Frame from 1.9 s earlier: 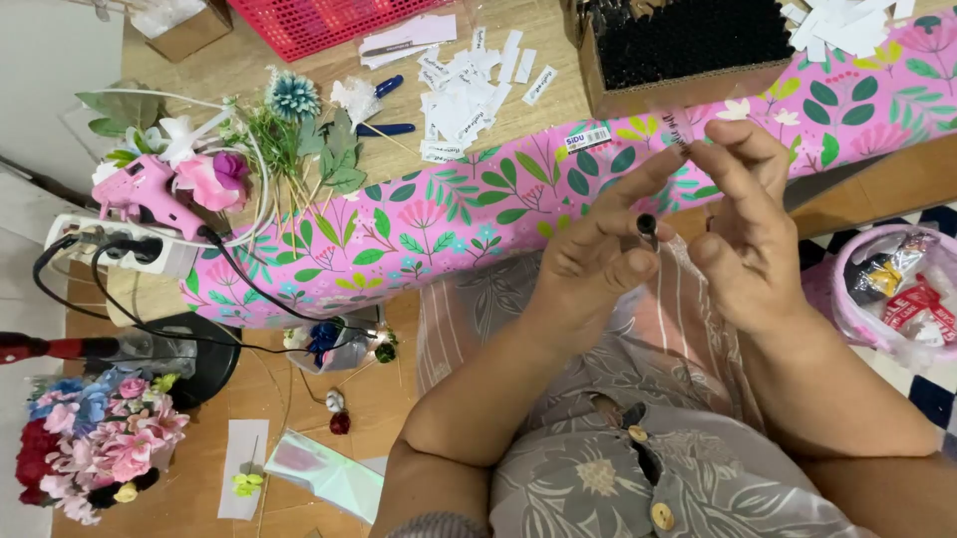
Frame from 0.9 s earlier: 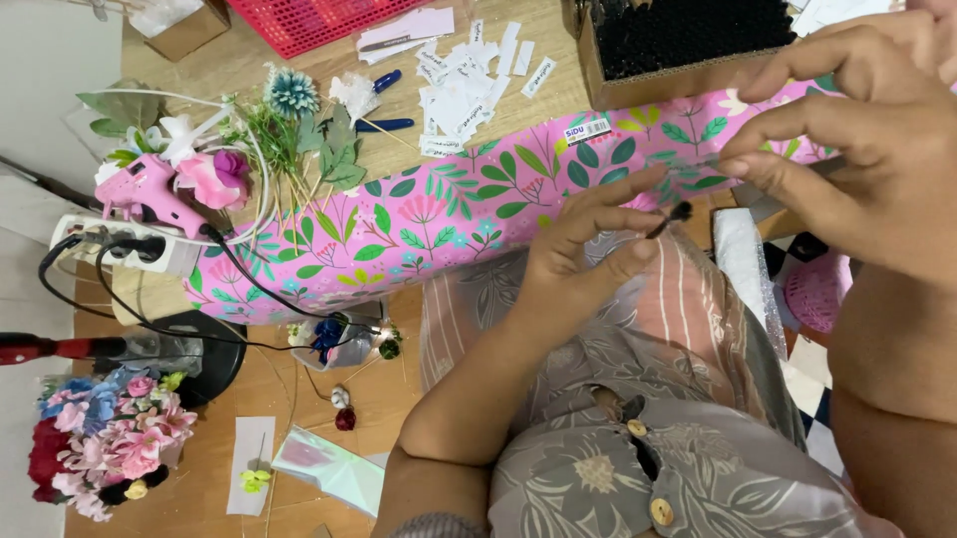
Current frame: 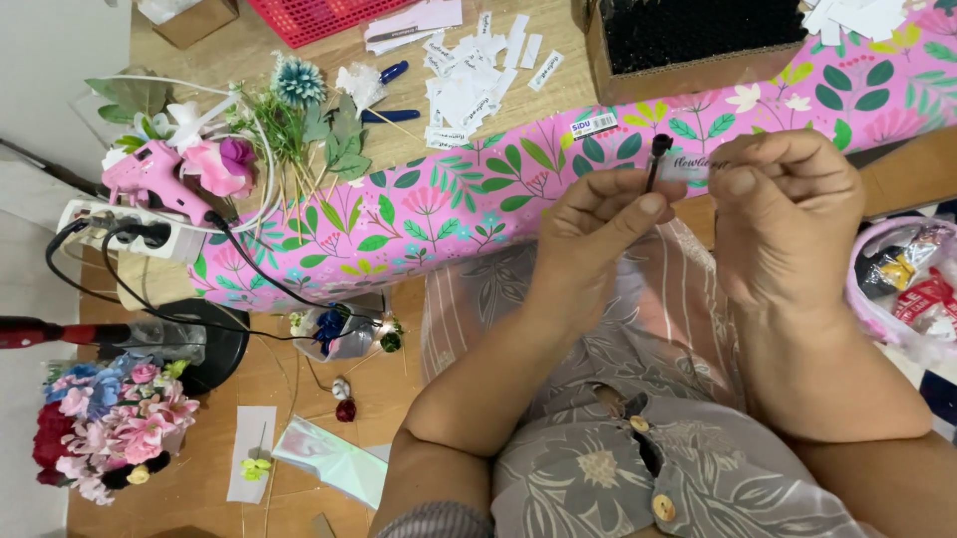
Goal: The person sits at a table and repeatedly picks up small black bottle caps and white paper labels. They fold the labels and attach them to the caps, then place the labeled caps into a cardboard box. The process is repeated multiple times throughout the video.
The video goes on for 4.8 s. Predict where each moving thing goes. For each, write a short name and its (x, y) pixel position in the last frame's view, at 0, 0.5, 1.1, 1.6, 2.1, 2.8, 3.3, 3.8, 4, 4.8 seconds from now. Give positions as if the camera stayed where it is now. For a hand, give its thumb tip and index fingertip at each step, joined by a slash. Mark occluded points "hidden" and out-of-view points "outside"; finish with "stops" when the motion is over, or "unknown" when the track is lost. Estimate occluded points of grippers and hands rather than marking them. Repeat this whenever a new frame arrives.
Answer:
clear pen with black cap: (655, 163) (652, 154) (664, 161) (659, 163) (659, 170) (660, 170) (658, 160) (675, 164) (678, 166) (702, 169)
clear sticker with black lettering: (695, 163) (671, 174) (668, 179) (661, 174) hidden hidden hidden hidden hidden hidden
left hand: (654, 207)/(645, 183) (659, 202)/(653, 163) (667, 203)/(648, 182) (664, 205)/(643, 185) (666, 196)/(641, 189) (664, 200)/(643, 181) (659, 196)/(644, 179) (668, 203)/(658, 182) (669, 204)/(664, 184) (677, 205)/(685, 188)
right hand: (725, 173)/(753, 154) (696, 175)/(735, 173) (685, 172)/(733, 173) (677, 167)/(719, 163) (663, 180)/(710, 154) (689, 179)/(706, 156) (704, 161)/(715, 165) (710, 165)/(724, 166) (707, 169)/(719, 169) (722, 170)/(743, 176)

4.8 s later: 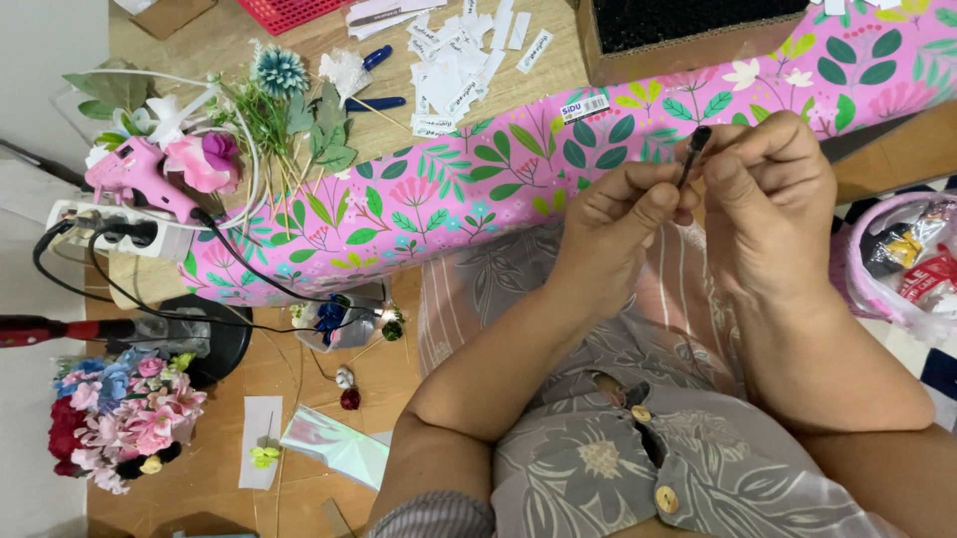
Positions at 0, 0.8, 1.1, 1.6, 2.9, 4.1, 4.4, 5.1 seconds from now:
clear pen with black cap: (692, 155) (708, 147) (678, 147) (686, 147) (718, 144) (732, 154) (725, 152) (736, 186)
left hand: (667, 194)/(676, 176) (706, 191)/(684, 148) (679, 182)/(666, 165) (679, 179)/(669, 162) (690, 185)/(686, 166) (707, 202)/(703, 184) (700, 201)/(705, 191) (709, 225)/(718, 222)
right hand: (712, 157)/(736, 162) (725, 138)/(765, 150) (703, 154)/(738, 162) (710, 153)/(745, 165) (737, 169)/(761, 169) (737, 180)/(748, 169) (728, 179)/(736, 167) (730, 234)/(737, 136)

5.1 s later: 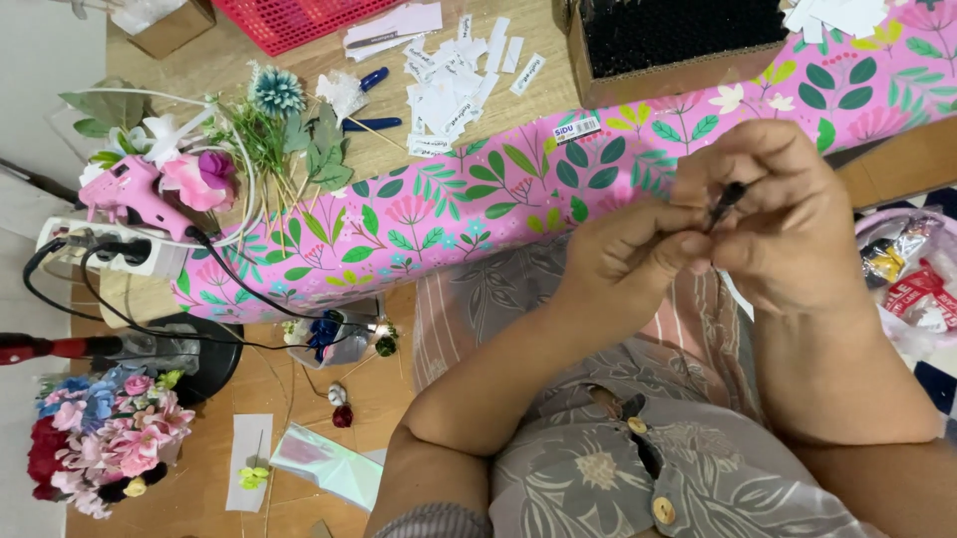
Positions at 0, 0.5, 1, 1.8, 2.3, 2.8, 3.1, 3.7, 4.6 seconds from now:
clear pen with black cap: (724, 205) (752, 75) outside outside hidden hidden hidden hidden hidden
left hand: (699, 242)/(707, 240) (666, 314)/(687, 229) (496, 167)/(490, 131) (493, 146)/(480, 120) (487, 155)/(475, 128) (474, 200)/(470, 175) (426, 236)/(420, 212) (439, 244)/(431, 220) (566, 245)/(564, 234)

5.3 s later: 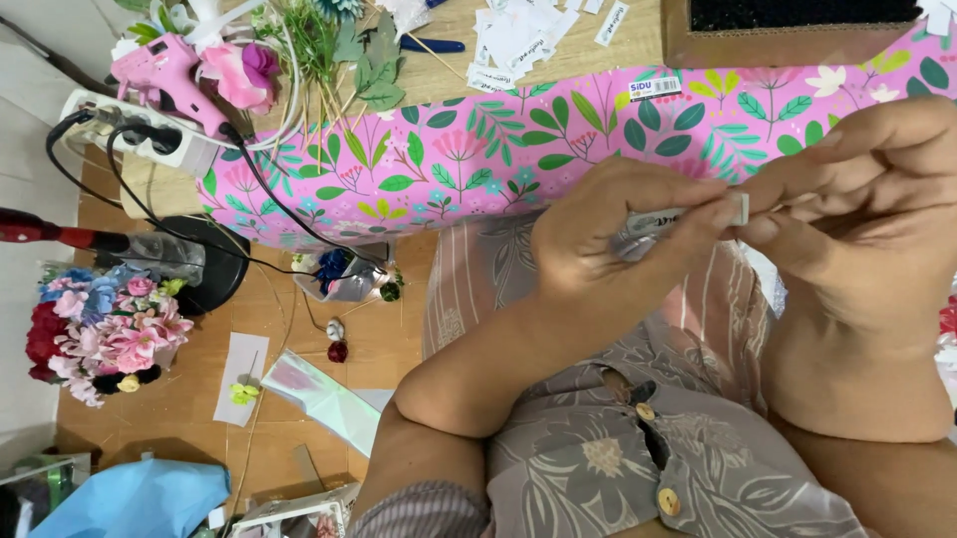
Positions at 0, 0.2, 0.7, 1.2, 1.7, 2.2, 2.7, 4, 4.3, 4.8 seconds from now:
right hand: (744, 217)/(825, 153) (750, 220)/(767, 204) (748, 224)/(825, 171) (740, 218)/(783, 207) (751, 223)/(764, 206) (746, 214)/(753, 203) (742, 216)/(762, 206) (762, 225)/(810, 201) (763, 224)/(865, 178) (735, 212)/(768, 201)

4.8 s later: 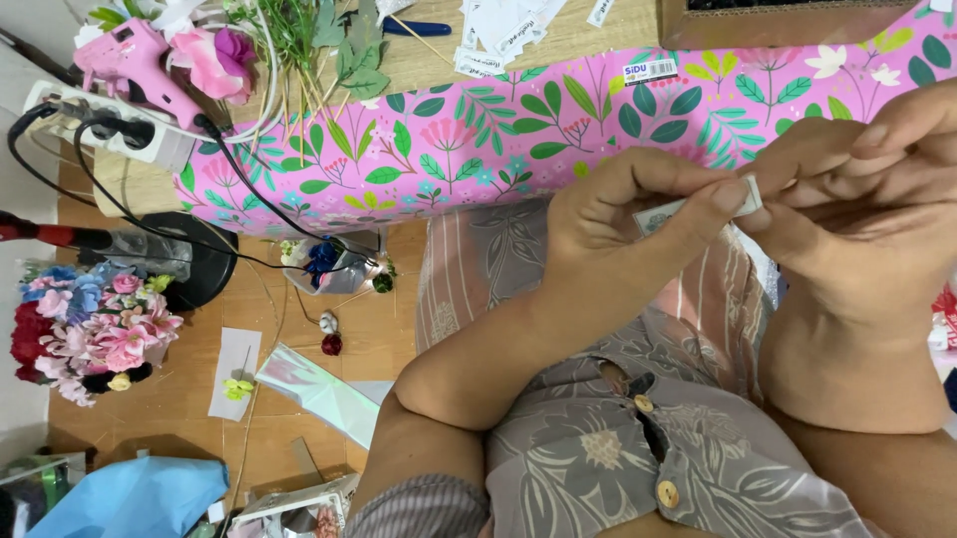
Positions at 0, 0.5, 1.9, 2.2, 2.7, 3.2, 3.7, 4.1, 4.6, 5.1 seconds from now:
white paper label: (697, 208) (697, 205) (698, 207) (696, 202) (706, 182) (687, 190) (691, 201) (685, 204) stops
left hand: (730, 200)/(717, 191) (731, 195)/(718, 188) (724, 201)/(716, 185) (721, 193)/(710, 186) (708, 195)/(730, 166) (712, 190)/(700, 185) (718, 204)/(710, 197) (712, 210)/(702, 200) (706, 213)/(694, 201) (715, 213)/(704, 208)
right hand: (737, 201)/(771, 189) (732, 201)/(813, 183) (739, 195)/(791, 176) (733, 210)/(791, 177) (765, 176)/(772, 175) (730, 194)/(734, 191) (736, 213)/(730, 201) (733, 221)/(728, 211) (726, 220)/(724, 217) (724, 219)/(725, 218)

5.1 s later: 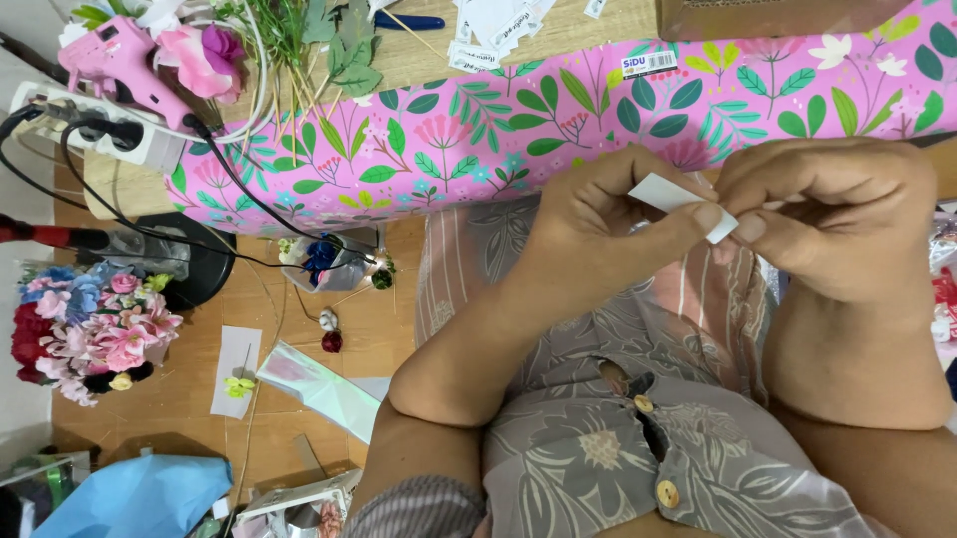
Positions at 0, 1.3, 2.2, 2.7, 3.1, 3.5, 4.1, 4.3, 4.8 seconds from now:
white paper label: (682, 208) hidden (733, 145) (900, 49) outside hidden hidden hidden hidden
left hand: (714, 215)/(703, 209) (689, 182)/(699, 181) (690, 146)/(692, 151) (774, 126)/(783, 79) (692, 71)/(699, 23) (610, 42)/outside (612, 43)/outside (611, 44)/outside (651, 61)/(657, 34)
right hand: (724, 219)/(725, 218) (703, 185)/(713, 169) (833, 157)/outside outside outside outside outside outside outside

